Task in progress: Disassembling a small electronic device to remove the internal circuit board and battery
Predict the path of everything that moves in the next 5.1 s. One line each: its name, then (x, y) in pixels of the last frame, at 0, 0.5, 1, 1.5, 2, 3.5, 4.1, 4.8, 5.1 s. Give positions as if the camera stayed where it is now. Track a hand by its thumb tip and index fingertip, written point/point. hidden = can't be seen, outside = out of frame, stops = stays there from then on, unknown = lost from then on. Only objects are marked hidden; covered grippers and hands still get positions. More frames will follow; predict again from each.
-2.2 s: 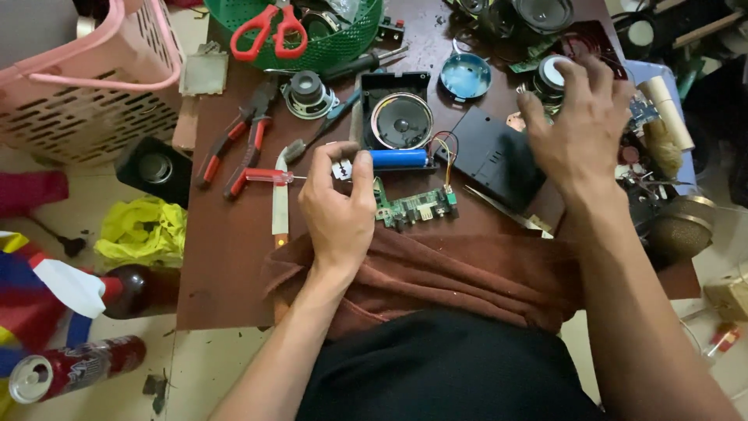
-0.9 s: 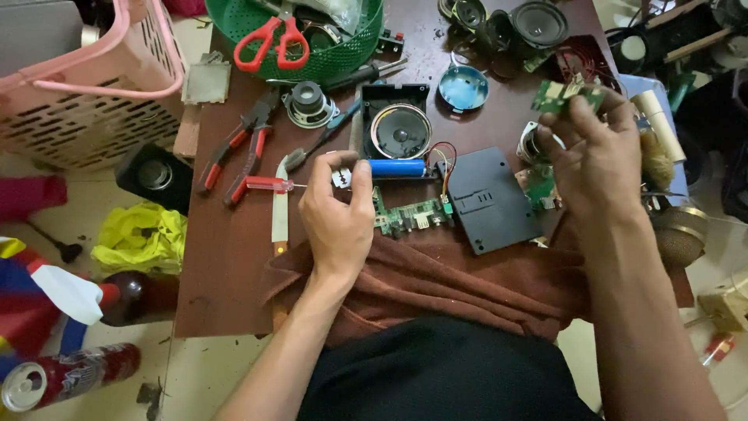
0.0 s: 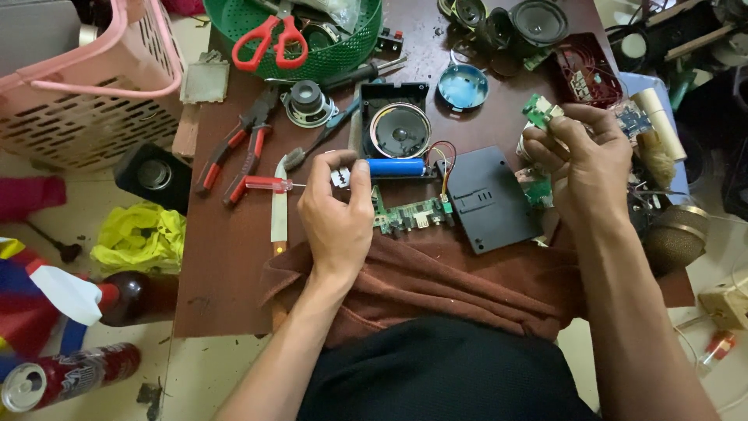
small green circuit board: (545, 113) (555, 87) hidden hidden hidden (553, 93) stops
blue and copper circuit board: (632, 119) (632, 119) (632, 119) (632, 119) (632, 119) (634, 97) (603, 116) (583, 117) (613, 112)
right hand: (553, 118)/(566, 111) (561, 89)/(574, 82) (521, 83)/(531, 62) (535, 84)/(539, 87) (519, 94)/(530, 85) (600, 121)/(653, 109) (567, 129)/(633, 99) (605, 126)/(609, 114) (632, 118)/(648, 118)

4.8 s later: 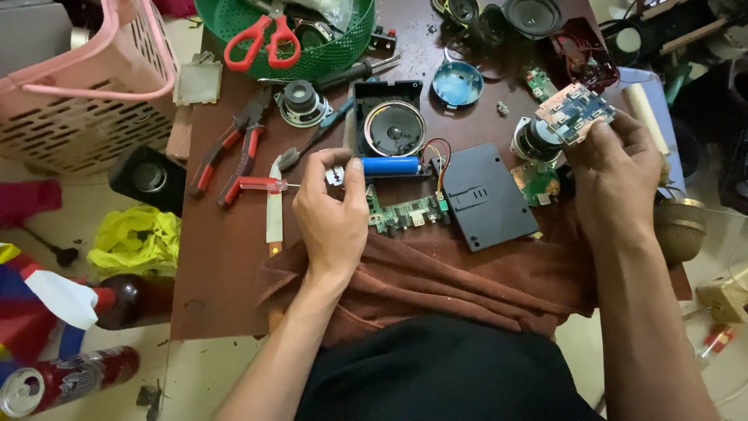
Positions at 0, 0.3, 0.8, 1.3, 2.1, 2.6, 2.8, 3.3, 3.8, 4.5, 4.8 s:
blue and copper circuit board: (575, 113) (606, 108) hidden hidden hidden hidden hidden hidden hidden hidden hidden
right hand: (598, 122)/(602, 110) (625, 114)/(641, 113) (638, 108)/(659, 99) (545, 209)/(550, 198) (549, 199)/(544, 185) (531, 206)/(529, 193) (532, 197)/(535, 185) (609, 179)/(621, 147) (600, 166)/(628, 153) (636, 159)/(639, 156) (619, 158)/(629, 144)

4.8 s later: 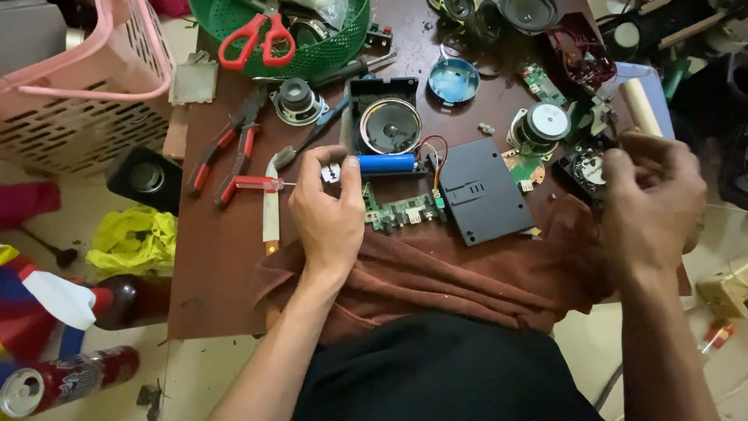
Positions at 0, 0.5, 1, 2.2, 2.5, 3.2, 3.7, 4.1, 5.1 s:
razor blade: (331, 174) (330, 175) (331, 175) (326, 174) (337, 171) (341, 156) stops
black plastic back cover: (485, 192) (484, 170) (498, 153) (495, 143) stops
long green circuit board with ports: (406, 210) (406, 210) (406, 210) (408, 198) (413, 182) (409, 186) (403, 184) (388, 180) (419, 192)
round flat speaker with metal rim: (390, 126) (390, 126) (390, 126) (390, 126) (390, 126) (390, 126) (390, 126) (390, 126) (425, 84)
left hand: (346, 162)/(345, 154) (345, 163)/(344, 154) (347, 163)/(344, 155) (336, 165)/(349, 154) (335, 171)/(352, 157) (342, 171)/(337, 165) stops
right hand: (615, 153)/(626, 138) (464, 211)/(514, 150) (470, 194)/(520, 146) (433, 204)/(438, 179) (432, 193)/(444, 172) (438, 191)/(440, 164) (427, 190)/(422, 172) (377, 182)/(386, 168) (441, 80)/(449, 70)

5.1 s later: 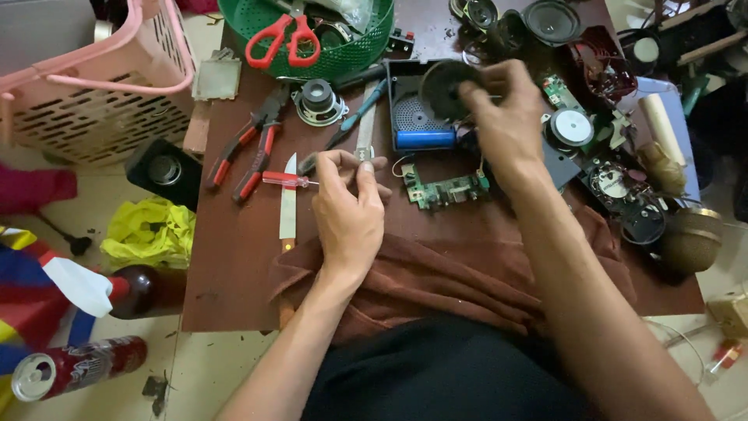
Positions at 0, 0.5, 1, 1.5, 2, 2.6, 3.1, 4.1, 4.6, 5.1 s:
razor blade: (365, 154) (366, 154) (366, 154) (368, 155) (372, 154) (357, 153) (345, 151) stops
long green circuit board with ports: (445, 191) (445, 191) (445, 191) (445, 191) (429, 191) (415, 183) (415, 183) (421, 197) (416, 195) (419, 189)
round flat speaker with metal rim: (451, 90) (554, 122) (550, 154) (542, 148) (557, 142) stops
left hand: (365, 165)/(358, 167) (369, 166)/(362, 161) (370, 168)/(362, 162) (371, 169)/(364, 165) (373, 169)/(373, 158) (329, 152)/(340, 146) (343, 158)/(345, 144) (436, 210)/(429, 188) stops
right hand: (466, 87)/(474, 77) (571, 129)/(558, 143) (557, 160)/(566, 168) (530, 168)/(552, 169) (447, 225)/(465, 214) (453, 212)/(466, 193) (476, 191)/(452, 169) (443, 197)/(444, 186) (445, 187)/(440, 186) (466, 204)/(470, 194)

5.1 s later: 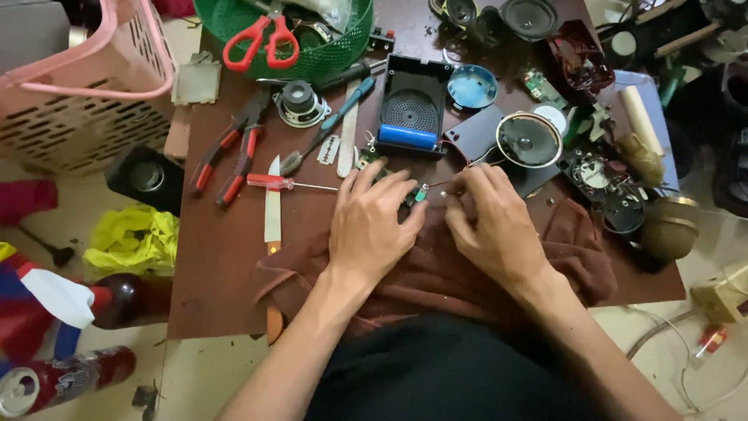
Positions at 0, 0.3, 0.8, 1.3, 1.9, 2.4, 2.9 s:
long green circuit board with ports: (403, 187) (402, 189) (397, 187) (397, 183) (379, 170) (414, 167) (436, 178)
left hand: (422, 205)/(414, 184) (421, 205)/(416, 182) (419, 204)/(418, 183) (422, 205)/(418, 185) (403, 185)/(406, 167) (401, 178)/(410, 158) (412, 204)/(400, 181)
right hand: (449, 200)/(452, 190) (441, 188)/(436, 173) (432, 179)/(428, 178) (446, 161)/(445, 159) (463, 206)/(465, 189) (439, 152)/(402, 178) (423, 180)/(413, 190)

